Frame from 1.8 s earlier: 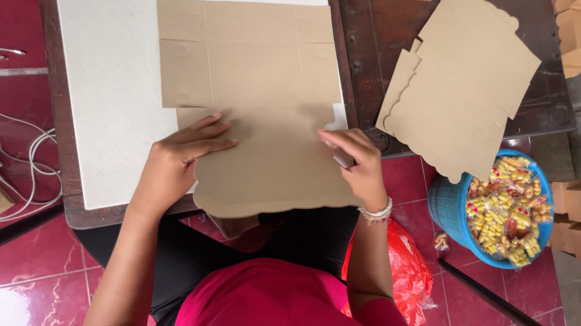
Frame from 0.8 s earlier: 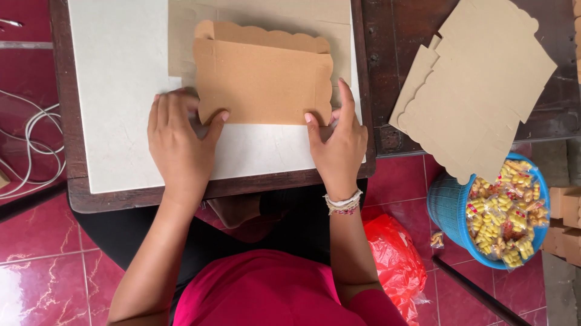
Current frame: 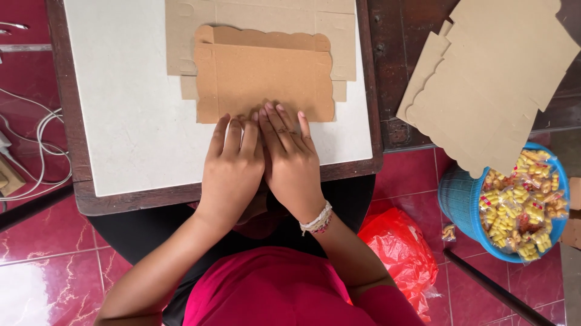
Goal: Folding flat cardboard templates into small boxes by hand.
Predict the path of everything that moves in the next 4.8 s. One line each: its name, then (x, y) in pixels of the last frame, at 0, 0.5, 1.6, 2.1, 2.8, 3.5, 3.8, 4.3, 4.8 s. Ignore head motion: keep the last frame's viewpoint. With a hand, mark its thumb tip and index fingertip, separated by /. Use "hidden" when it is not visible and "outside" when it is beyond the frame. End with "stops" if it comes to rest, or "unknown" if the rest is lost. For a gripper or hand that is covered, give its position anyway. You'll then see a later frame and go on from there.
brown scalloped cardboard box template: (261, 60) (259, 55) (260, 55) (255, 54) (257, 49) (287, 58) (281, 91) (265, 87) (252, 72)
left hand: (250, 134)/(254, 119) (250, 131)/(250, 114) (258, 150)/(252, 120) (240, 141)/(244, 124) (208, 119)/(208, 112) (216, 108)/(227, 96) (212, 151)/(235, 157) (225, 161)/(244, 162) (290, 132)/(295, 105)
right hand: (262, 135)/(258, 112) (276, 135)/(268, 114) (305, 136)/(298, 106) (277, 138)/(258, 111) (278, 137)/(258, 112) (345, 133)/(374, 109) (373, 125)/(357, 118) (333, 115)/(351, 100) (329, 100)/(345, 93)

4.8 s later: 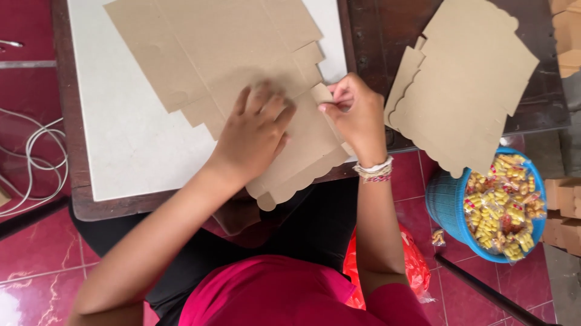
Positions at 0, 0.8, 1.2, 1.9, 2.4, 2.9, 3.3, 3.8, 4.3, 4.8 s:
left hand: (286, 135)/(290, 110) (310, 130)/(317, 91) (312, 127)/(311, 97) (307, 122)/(313, 86) (301, 119)/(311, 81) (298, 119)/(310, 82) (302, 115)/(313, 80) (301, 116)/(314, 83) (302, 114)/(313, 83) (299, 112)/(313, 83)
right hand: (321, 105)/(335, 98) (322, 115)/(313, 104) (325, 115)/(321, 99) (317, 105)/(316, 94) (316, 109)/(322, 95) (354, 143)/(337, 121) (371, 162)/(344, 128) (356, 153)/(340, 124) (312, 107)/(311, 97) (319, 96)/(318, 95)

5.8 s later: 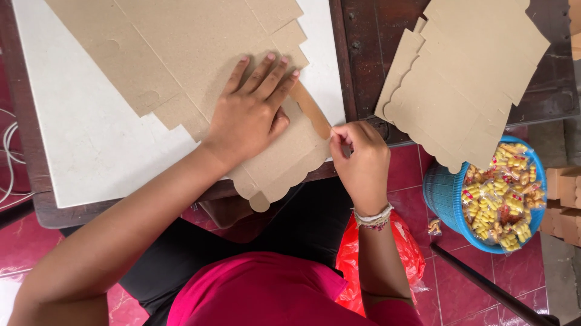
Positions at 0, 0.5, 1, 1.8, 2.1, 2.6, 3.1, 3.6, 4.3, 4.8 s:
brown scalloped cardboard box template: (216, 71) (221, 69) (213, 75) (184, 86) (181, 84) (184, 83) (190, 65) stops
left hand: (284, 108)/(296, 72) (196, 153)/(232, 137) (245, 170)/(237, 169) (263, 154)/(251, 154) (244, 156)/(235, 152) (256, 141)/(250, 131) (239, 124)/(241, 127) (253, 142)/(257, 109) (250, 143)/(242, 126) (251, 143)/(244, 130)
right hand: (340, 134)/(335, 138) (342, 122)/(322, 109) (338, 113)/(321, 101) (271, 168)/(275, 151) (275, 161)/(273, 159) (261, 150)/(265, 144) (259, 142)/(264, 128) (261, 147)/(270, 111) (249, 147)/(263, 116) (262, 154)/(268, 134)

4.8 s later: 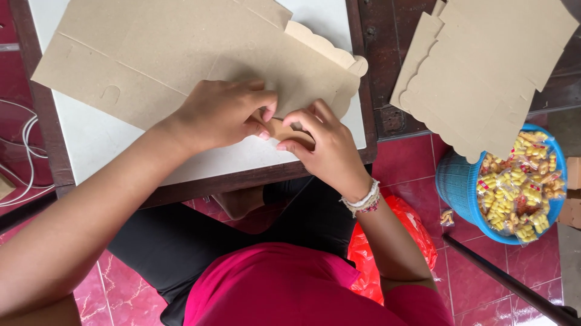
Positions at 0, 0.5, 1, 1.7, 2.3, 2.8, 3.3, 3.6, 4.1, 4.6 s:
brown scalloped cardboard box template: (207, 59) (207, 64) (205, 60) (205, 59) (210, 67) (238, 83) (233, 71) (242, 106) (229, 37) (219, 37)
left hand: (268, 133)/(260, 120) (266, 131)/(267, 117) (266, 129)/(267, 116) (265, 132)/(271, 120) (267, 125)/(273, 127) (226, 149)/(223, 151) (197, 142)/(196, 128) (198, 144)/(203, 88) (186, 99)/(171, 98) (189, 89)/(150, 90)
right hand: (278, 144)/(286, 123) (304, 146)/(314, 126) (287, 134)/(300, 117) (290, 136)/(302, 122) (333, 126)/(319, 128) (340, 106)/(309, 109) (305, 91)/(276, 73) (297, 99)/(282, 85) (292, 75)/(296, 70) (287, 65)/(305, 38)

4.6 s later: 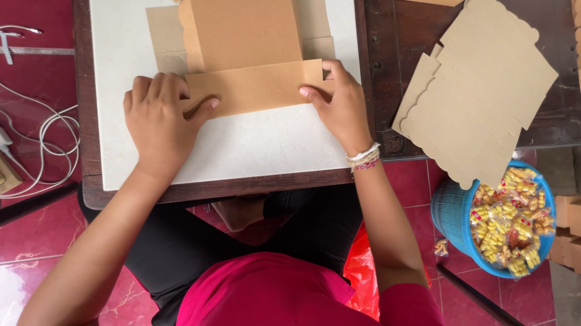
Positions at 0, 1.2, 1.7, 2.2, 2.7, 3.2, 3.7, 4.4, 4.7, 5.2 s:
brown scalloped cardboard box template: (247, 59) (248, 57) (248, 57) (249, 59) (248, 60) (257, 45) (260, 43) (288, 116) (276, 110) (273, 104)
left hand: (215, 101)/(181, 98) (253, 115)/(255, 116) (246, 117)/(253, 114) (214, 132)/(238, 107) (166, 125)/(182, 92) (227, 18)/outside unknown
right hand: (303, 88)/(320, 67) (276, 119)/(271, 108) (334, 110)/(325, 99) (333, 111)/(325, 98) (333, 112)/(328, 95) (332, 112)/(328, 97) (335, 113)/(330, 95) (354, 100)/(366, 93) (345, 107)/(362, 90) (338, 112)/(347, 95)

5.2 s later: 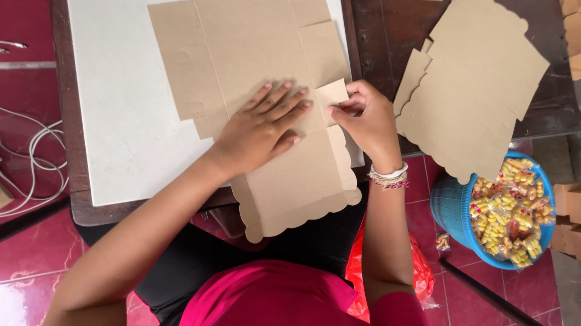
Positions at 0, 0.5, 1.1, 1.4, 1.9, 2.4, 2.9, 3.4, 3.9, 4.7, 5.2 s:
brown scalloped cardboard box template: (263, 109) (264, 106) (264, 105) (262, 107) (262, 108) (265, 110) (271, 118) stops
left hand: (298, 141)/(309, 105) (299, 142)/(308, 105) (301, 142)/(312, 101) (302, 141)/(309, 104) (305, 140)/(310, 97) (309, 138)/(314, 97) (229, 134)/(187, 130) (221, 147)/(164, 112) (209, 140)/(193, 117) (280, 150)/(252, 116) (239, 139)/(250, 119)
right hand: (330, 112)/(338, 95) (327, 119)/(330, 95) (317, 132)/(308, 114) (339, 120)/(324, 99) (332, 119)/(316, 98) (333, 139)/(331, 125) (334, 142)/(332, 126) (333, 143)/(329, 125) (329, 144)/(324, 129) (328, 141)/(325, 127) (327, 150)/(328, 126)

